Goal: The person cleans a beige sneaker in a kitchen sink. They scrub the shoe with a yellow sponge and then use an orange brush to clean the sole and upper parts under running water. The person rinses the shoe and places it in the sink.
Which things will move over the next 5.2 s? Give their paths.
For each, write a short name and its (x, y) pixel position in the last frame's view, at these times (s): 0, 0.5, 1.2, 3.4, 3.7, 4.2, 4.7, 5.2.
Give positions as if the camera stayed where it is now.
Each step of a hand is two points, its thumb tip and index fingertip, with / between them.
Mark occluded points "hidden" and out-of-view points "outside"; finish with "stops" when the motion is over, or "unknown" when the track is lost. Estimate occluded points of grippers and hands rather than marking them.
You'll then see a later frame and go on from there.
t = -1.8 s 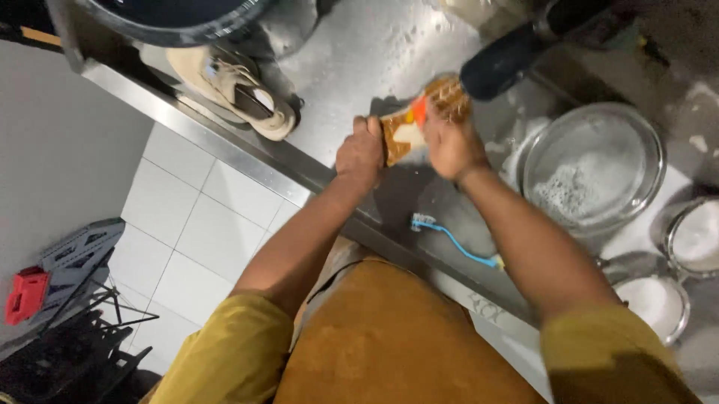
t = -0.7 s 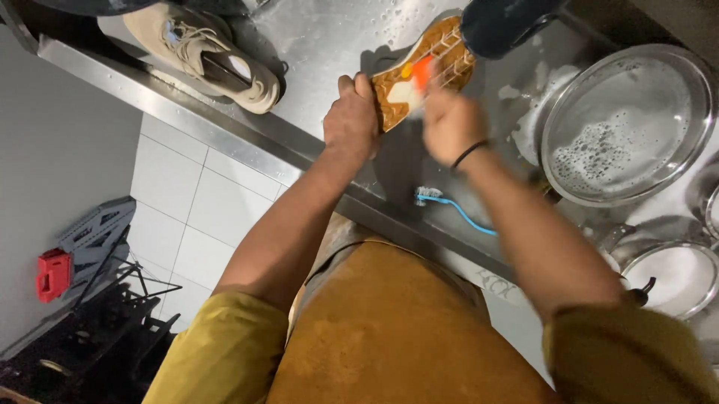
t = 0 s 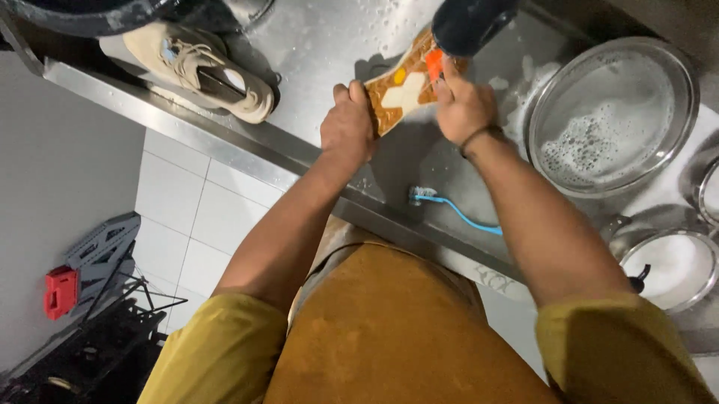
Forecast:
beige sneaker with brown sole: (404, 88) (406, 94) (400, 115) hidden (389, 117) (384, 106) (363, 125) (357, 134)
orange brush with black grip: (436, 66) (435, 58) (508, 55) hidden (432, 101) (418, 86) (382, 92) (367, 106)
left hand: (362, 152)/(353, 98) (363, 151)/(359, 102) (317, 140)/(345, 67) unknown
right hand: (433, 106)/(429, 82) (427, 92)/(422, 95) (481, 86)/(474, 67) unknown

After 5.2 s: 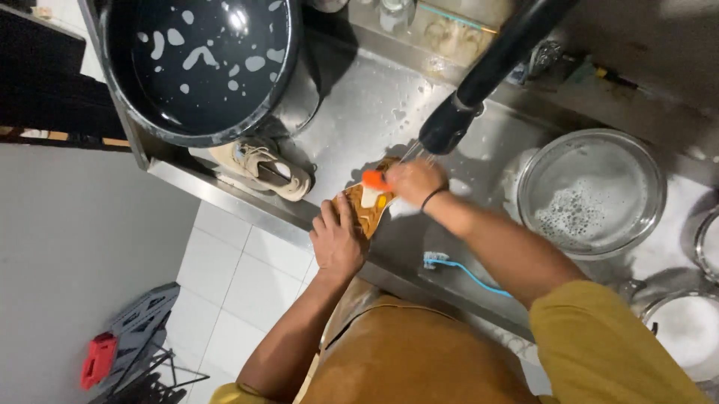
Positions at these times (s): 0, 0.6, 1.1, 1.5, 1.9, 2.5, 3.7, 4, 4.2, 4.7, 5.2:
beige sneaker with brown sole: (368, 202) (367, 195) (364, 196) (364, 193) (365, 189) (361, 184) (385, 185) (385, 182) (383, 141) (395, 137) (398, 143)
orange brush with black grip: (377, 181) (397, 173) (383, 177) (387, 161) (417, 155) (410, 157) (430, 161) (443, 156) (447, 176) (459, 152) (440, 157)
left hand: (359, 234)/(340, 196) (358, 238)/(334, 193) (355, 237)/(333, 192) (351, 232)/(330, 188) (351, 237)/(328, 186) (339, 222)/(329, 172) (369, 226)/(365, 167) (383, 194)/(365, 163) (397, 181)/(393, 146) (418, 174)/(418, 147) (409, 182)/(406, 152)
right hand: (393, 178)/(403, 183) (414, 169)/(425, 182) (399, 171)/(412, 178) (407, 152)/(414, 154) (422, 160)/(431, 157) (436, 156)/(443, 152) (420, 161)/(440, 155) (438, 159)/(448, 160) (461, 156)/(461, 191) (480, 147)/(484, 160) (458, 153)/(466, 162)

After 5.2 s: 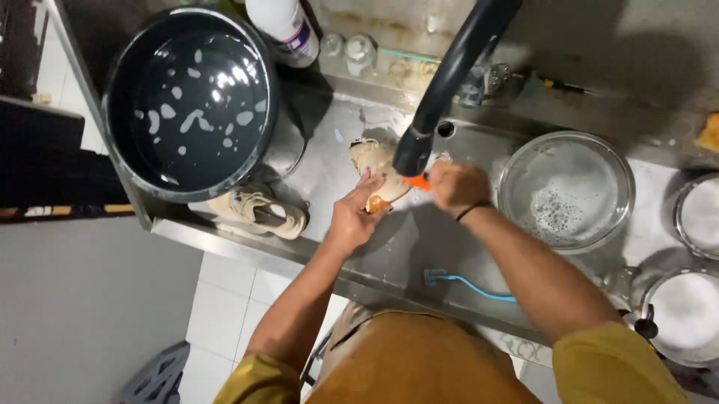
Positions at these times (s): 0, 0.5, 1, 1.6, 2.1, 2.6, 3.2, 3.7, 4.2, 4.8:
beige sneaker with brown sole: (377, 174) (371, 176) (373, 181) (385, 179) (384, 188) (381, 162) (378, 129) (373, 200) (361, 208) (363, 208)
orange brush with black grip: (419, 181) (394, 189) (402, 187) (424, 183) (430, 175) (421, 160) (408, 141) (392, 206) (386, 200) (396, 175)
left hand: (394, 207)/(386, 180) (387, 205)/(376, 177) (385, 210)/(370, 180) (399, 211)/(384, 172) (397, 216)/(386, 179) unknown
right hand: (435, 174)/(443, 182) (413, 189)/(420, 198) (419, 188)/(421, 193) (434, 182)/(432, 196) (438, 162)/(437, 192) unknown

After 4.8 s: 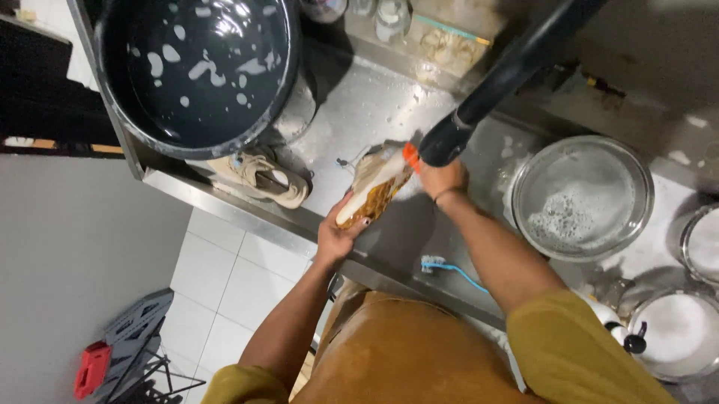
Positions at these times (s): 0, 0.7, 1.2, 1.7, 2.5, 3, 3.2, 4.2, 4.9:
beige sneaker with brown sole: (375, 186) (372, 193) (375, 195) (371, 197) (363, 199) (367, 193) (368, 185) (381, 182) (383, 172)
orange brush with black grip: (412, 157) (406, 180) (416, 174) (412, 170) (398, 184) (420, 166) (399, 168) (430, 176) (421, 173)
left hand: (370, 225)/(350, 196) (360, 232)/(351, 198) (362, 235)/(354, 199) (350, 234)/(342, 201) (344, 236)/(339, 206) (336, 232)/(330, 215) (377, 215)/(352, 165) (392, 218)/(391, 160) (394, 207)/(383, 150)
right hand: (414, 170)/(418, 174) (412, 184)/(420, 191) (418, 193)/(427, 191) (421, 172)/(431, 176) (419, 186)/(427, 193) (435, 164)/(443, 170) (430, 168)/(439, 169) (444, 173)/(459, 182) (440, 166)/(450, 182)

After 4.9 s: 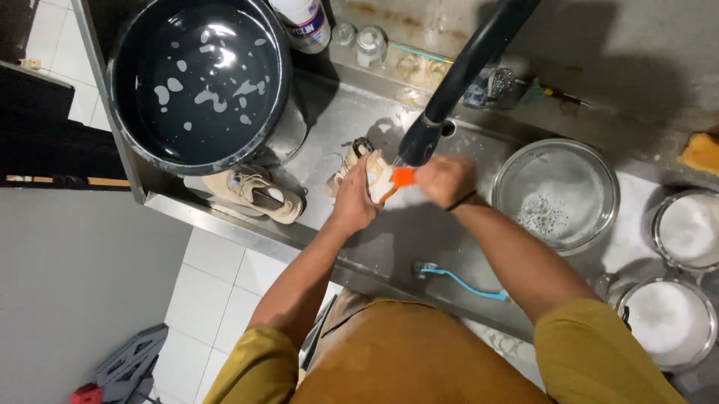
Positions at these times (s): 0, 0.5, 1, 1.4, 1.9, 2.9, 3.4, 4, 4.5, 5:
beige sneaker with brown sole: (368, 176) (372, 191) (373, 185) (379, 185) (372, 176) (366, 175) (368, 186) (369, 188) (368, 195) (370, 199)
orange brush with black grip: (404, 176) (420, 177) (395, 188) (413, 176) (413, 174) (385, 189) (382, 192) (402, 176) (399, 180) (408, 177)
left hand: (381, 209)/(367, 156) (382, 220)/(374, 168) (386, 220)/(382, 171) (389, 219)/(383, 171) (385, 207)/(367, 166) (376, 210)/(365, 167) (361, 223)/(356, 186) (367, 225)/(351, 192) (373, 229)/(348, 200) (363, 233)/(352, 202)
right hand: (421, 169)/(432, 183) (424, 162)/(441, 167) (410, 163)/(430, 170) (419, 162)/(432, 165) (422, 166)/(437, 181) (398, 185)/(409, 193) (398, 190)/(406, 193) (409, 181)/(415, 196) (410, 183)/(417, 188) (410, 178)/(422, 191)

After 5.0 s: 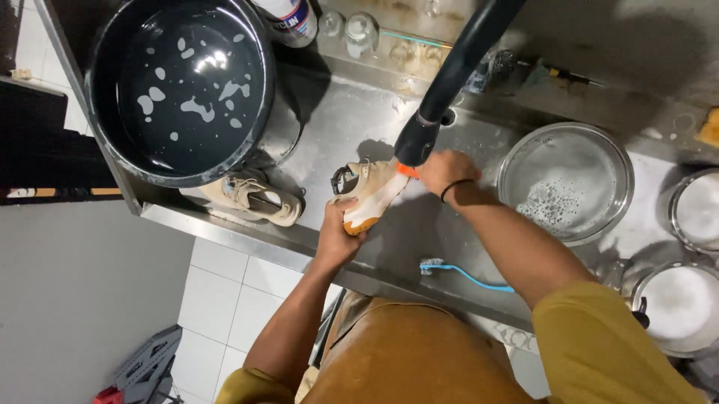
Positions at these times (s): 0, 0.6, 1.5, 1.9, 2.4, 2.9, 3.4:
beige sneaker with brown sole: (371, 194) (345, 206) (350, 198) (342, 198) (356, 191) (367, 212) (374, 273)
orange brush with black grip: (409, 171) (378, 187) (424, 168) (391, 168) (424, 192) (491, 239) (464, 256)
left hand: (365, 230)/(351, 199) (336, 238)/(321, 204) (351, 215)/(341, 191) (378, 210)/(374, 184) (375, 205)/(360, 179) (387, 205)/(378, 179) (493, 138)/(473, 70)
right hand: (411, 172)/(424, 184) (405, 173)/(410, 181) (429, 156)/(431, 170) (405, 172)/(410, 176) (437, 185)/(437, 205) (490, 256)/(501, 248) (471, 274)/(475, 260)

